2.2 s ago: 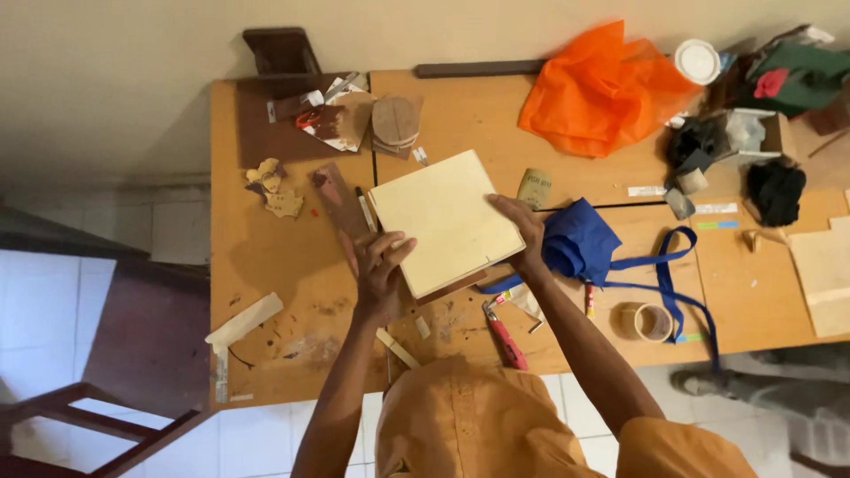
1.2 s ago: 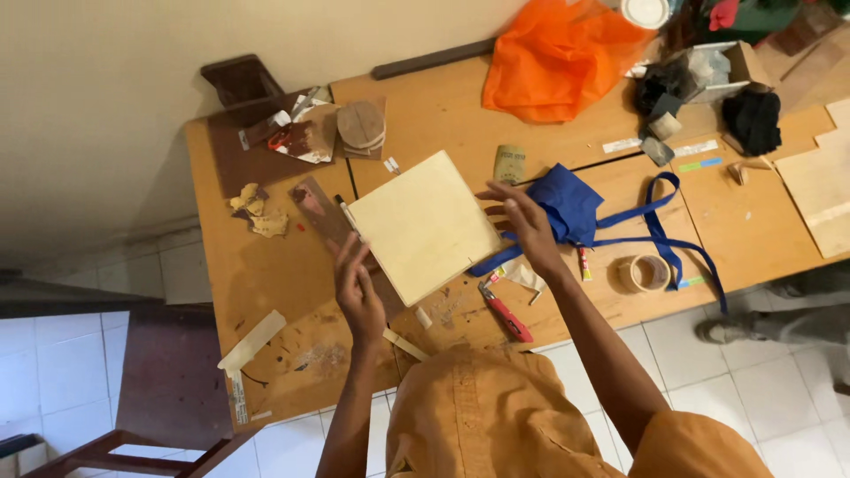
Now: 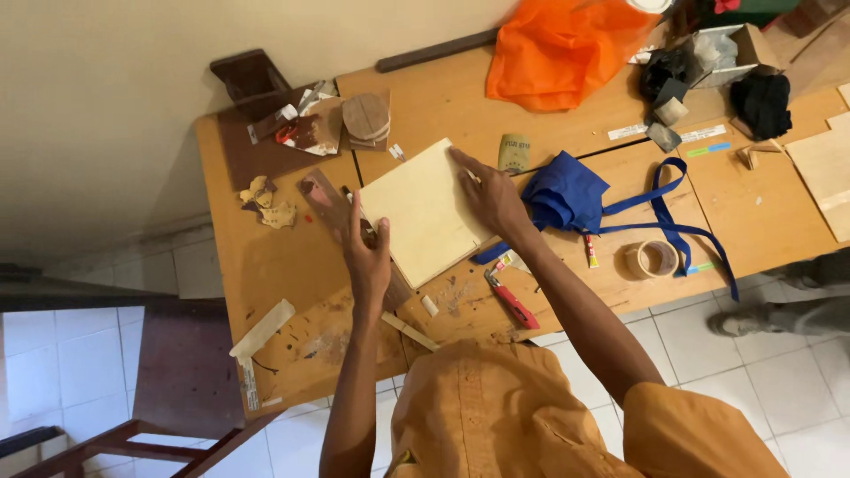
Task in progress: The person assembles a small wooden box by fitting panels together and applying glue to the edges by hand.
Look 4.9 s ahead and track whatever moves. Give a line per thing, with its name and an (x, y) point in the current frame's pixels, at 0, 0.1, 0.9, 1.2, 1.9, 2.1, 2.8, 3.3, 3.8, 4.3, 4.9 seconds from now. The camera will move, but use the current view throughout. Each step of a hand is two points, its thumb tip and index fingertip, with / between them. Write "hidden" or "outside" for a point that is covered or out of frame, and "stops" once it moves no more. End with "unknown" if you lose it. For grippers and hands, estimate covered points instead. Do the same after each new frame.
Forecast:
left hand: (385, 221)/(356, 191) (384, 219)/(352, 189) (401, 206)/(365, 214) (400, 216)/(356, 213) (405, 219)/(355, 211) (403, 219)/(354, 211) (385, 219)/(345, 197) (379, 220)/(353, 193) (378, 215)/(351, 188) (378, 226)/(352, 198) (382, 229)/(356, 200)

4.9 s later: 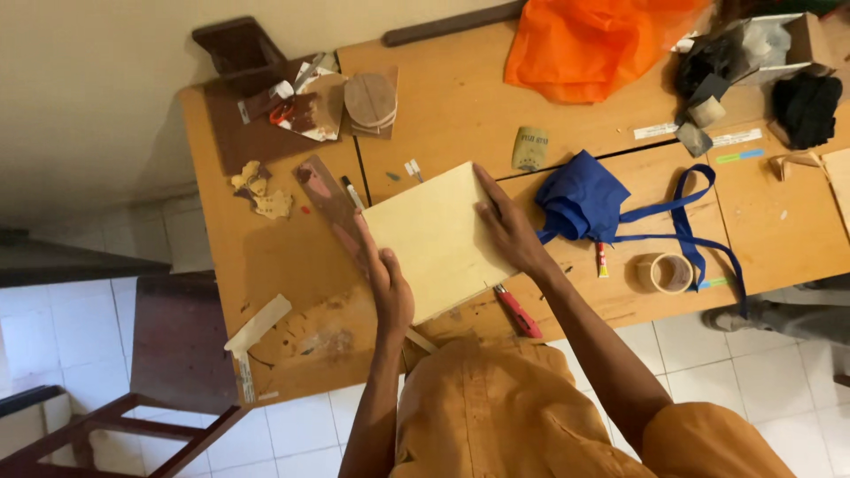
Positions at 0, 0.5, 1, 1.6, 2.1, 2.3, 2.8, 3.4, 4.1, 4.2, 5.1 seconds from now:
wooden box with pale top panel: (440, 243) (439, 238) (443, 238) (439, 233) (439, 234) (441, 234) (442, 239) (442, 217) (502, 162) (505, 159) (514, 156)
left hand: (386, 249)/(357, 215) (394, 243)/(353, 212) (415, 202)/(415, 181) (414, 165)/(407, 150) (420, 168)/(414, 152) (432, 162)/(418, 182) (428, 169)/(405, 199) (340, 137)/(398, 145) (476, 171)/(473, 112) (471, 153)/(472, 108) (502, 184)/(476, 100)
right hand: (482, 205)/(476, 164) (490, 197)/(486, 159) (512, 266)/(496, 260) (485, 265)/(475, 265) (484, 270)/(475, 267) (485, 270)/(479, 269) (487, 270)/(479, 263) (562, 226)/(494, 220) (582, 107)/(577, 85) (579, 107)/(575, 85) (589, 132)/(586, 79)

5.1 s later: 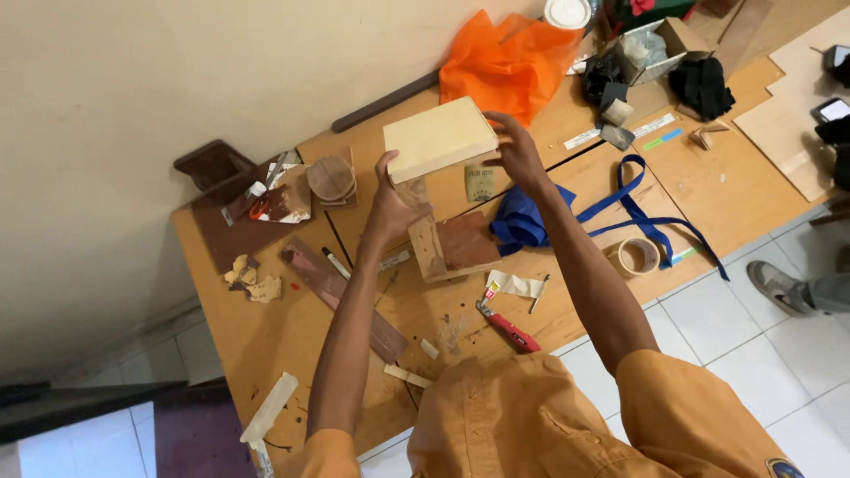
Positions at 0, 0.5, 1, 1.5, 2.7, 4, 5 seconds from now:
wooden box with pale top panel: (445, 183) (439, 184) (439, 185) (405, 209) (374, 238) (426, 309) (393, 254)
left hand: (439, 207)/(398, 147) (432, 200)/(394, 144) (427, 202)/(396, 149) (378, 212)/(341, 154) (351, 247)/(360, 232) (363, 247)/(347, 237) (380, 262)/(372, 246)
right hand: (503, 148)/(483, 110) (476, 143)/(462, 125) (479, 148)/(469, 129) (449, 178)/(433, 167) (413, 203)/(396, 193) (427, 202)/(425, 192) (435, 208)/(425, 190)

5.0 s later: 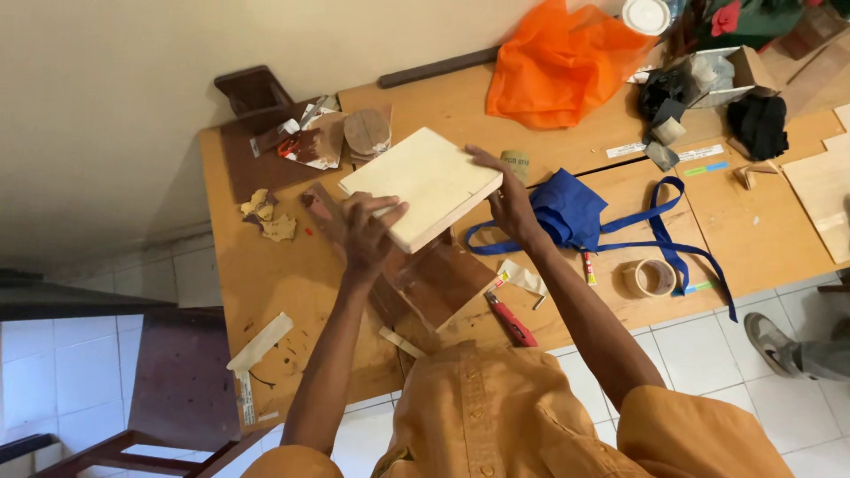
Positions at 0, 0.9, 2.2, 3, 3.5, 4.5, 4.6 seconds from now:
wooden box with pale top panel: (425, 219) (426, 228) (461, 247) (445, 255) (422, 247) (420, 238) (420, 236)
left hand: (410, 224)/(406, 207) (428, 266)/(436, 250) (416, 220)/(410, 225) (414, 228)/(408, 228) (396, 240)/(388, 208) (381, 246)/(365, 217) (397, 265)/(375, 232)
right hand: (479, 182)/(474, 162) (509, 192)/(500, 174) (501, 228)/(512, 217) (456, 236)/(450, 200) (460, 238)/(455, 200) (444, 223)/(450, 194) (444, 222)/(449, 192)

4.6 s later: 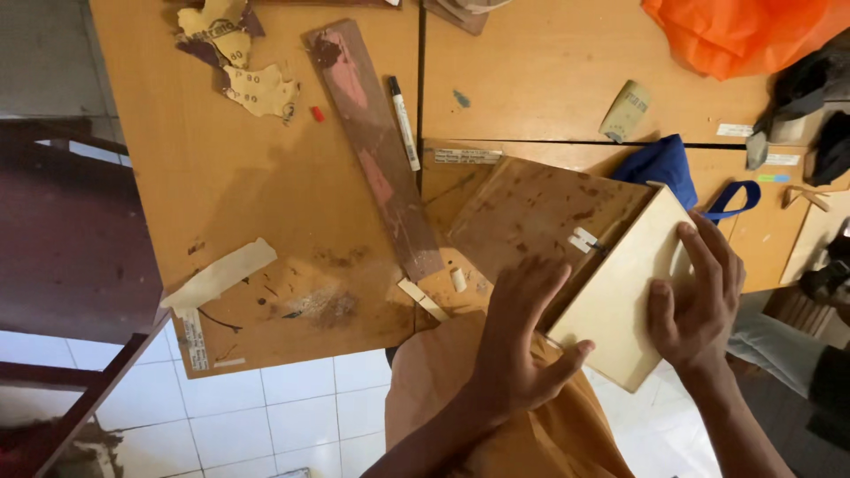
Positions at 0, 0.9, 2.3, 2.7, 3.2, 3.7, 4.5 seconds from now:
wooden box with pale top panel: (587, 263) (616, 288) (632, 302) (650, 313) (648, 292) (635, 258) (670, 284)
left hand: (588, 344)/(561, 271) (598, 366)/(578, 287) (716, 246)/(749, 232) (748, 234)/(700, 238) (717, 207)/(664, 212) (667, 170)/(636, 146) (644, 309)/(596, 203)
right hand: (661, 279)/(685, 229) (702, 300)/(733, 238) (650, 337)/(643, 304) (661, 383)/(661, 333) (670, 388)/(657, 324) (688, 304)/(699, 252) (790, 297)/(728, 244)

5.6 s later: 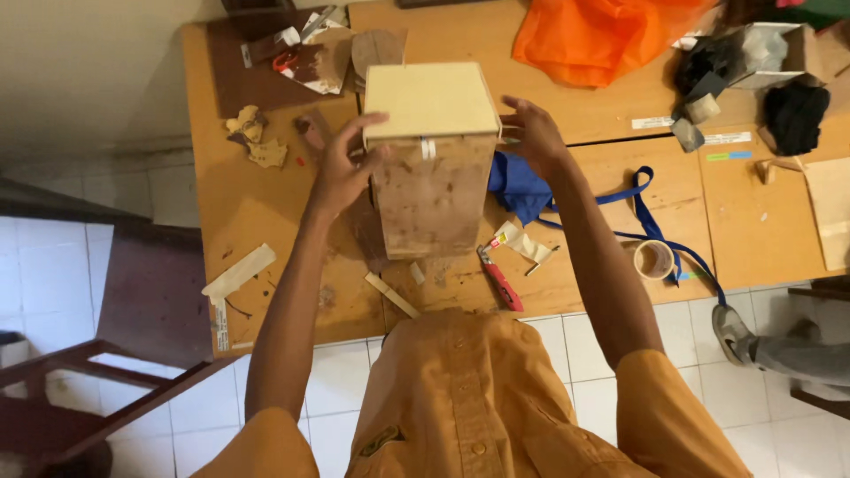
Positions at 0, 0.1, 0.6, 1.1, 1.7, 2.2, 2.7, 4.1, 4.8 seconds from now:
wooden box with pale top panel: (430, 157) (430, 150) (422, 138) (389, 145) (406, 178) (439, 161) (465, 156) (432, 148) (433, 135)
blue fabric bag with straps: (519, 186) (519, 186) (528, 182) (543, 194) (526, 141) (682, 68) (726, 79) stops
left hand: (386, 143)/(383, 113) (386, 124)/(385, 98) (375, 111)/(376, 84) (306, 165)/(296, 130) (338, 213)/(334, 190) (367, 208)/(356, 173) (409, 187)/(385, 142) (382, 76)/(389, 61) (346, 78)/(391, 59)
right hand: (519, 102)/(505, 99) (494, 167)/(508, 130) (541, 177)/(531, 175) (553, 169)/(549, 167) (555, 102)/(543, 88) (749, 32)/outside (575, 118)/(523, 84) (521, 91)/(479, 88) (492, 64)/(488, 65)

